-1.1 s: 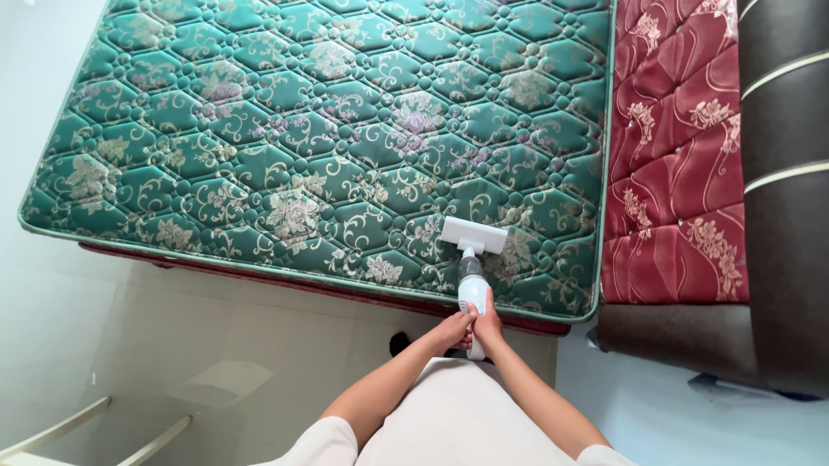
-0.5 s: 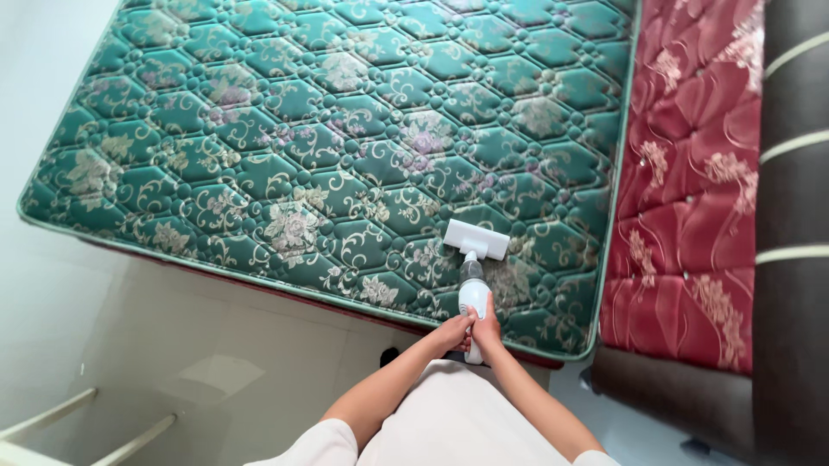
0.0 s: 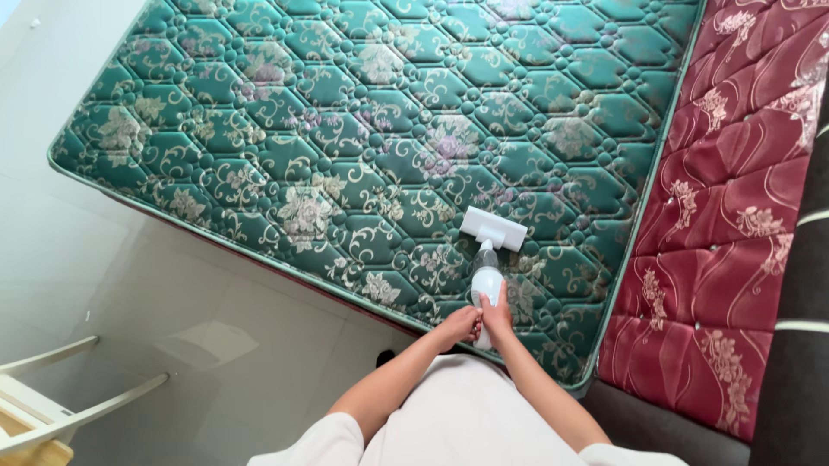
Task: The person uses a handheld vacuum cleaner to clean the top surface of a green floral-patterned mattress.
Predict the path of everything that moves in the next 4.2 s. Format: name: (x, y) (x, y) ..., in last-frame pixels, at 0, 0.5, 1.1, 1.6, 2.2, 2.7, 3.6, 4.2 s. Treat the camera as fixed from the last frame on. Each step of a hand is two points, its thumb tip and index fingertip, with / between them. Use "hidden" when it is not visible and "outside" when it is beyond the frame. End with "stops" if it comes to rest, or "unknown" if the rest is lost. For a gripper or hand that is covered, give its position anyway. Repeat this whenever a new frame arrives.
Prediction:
white handheld vacuum cleaner: (487, 271) (463, 313) (451, 322) (463, 273) (453, 279) (447, 317) (487, 273) (446, 283)
left hand: (483, 307)/(482, 319) (457, 353)/(456, 366) (454, 362)/(450, 376) (472, 306)/(469, 321) (453, 325)/(451, 322) (435, 370)/(434, 372) (475, 317)/(475, 316) (418, 323)/(420, 325)
right hand: (480, 292)/(506, 276) (456, 340)/(483, 324) (446, 347)/(471, 332) (461, 295)/(483, 280) (447, 297)/(476, 283) (438, 343)/(466, 336) (475, 293)/(504, 289) (430, 299)/(460, 304)

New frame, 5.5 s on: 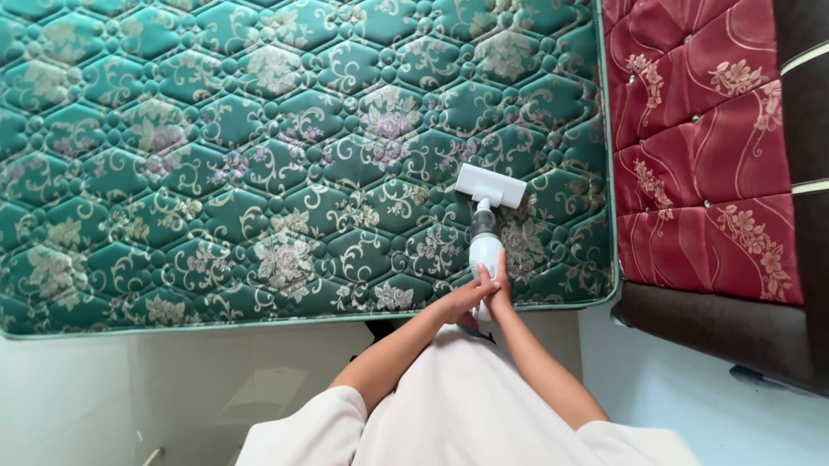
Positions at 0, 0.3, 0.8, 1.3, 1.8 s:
white handheld vacuum cleaner: (484, 238) (464, 253) (412, 293) (417, 266) (422, 211)
left hand: (497, 282)/(488, 283) (474, 297)/(468, 292) (422, 339)/(422, 331) (432, 308)/(435, 307) (433, 241)/(441, 248)
right hand: (479, 265)/(505, 247) (457, 276)/(484, 257) (406, 320)/(434, 294) (413, 291)/(441, 266) (420, 234)/(442, 210)

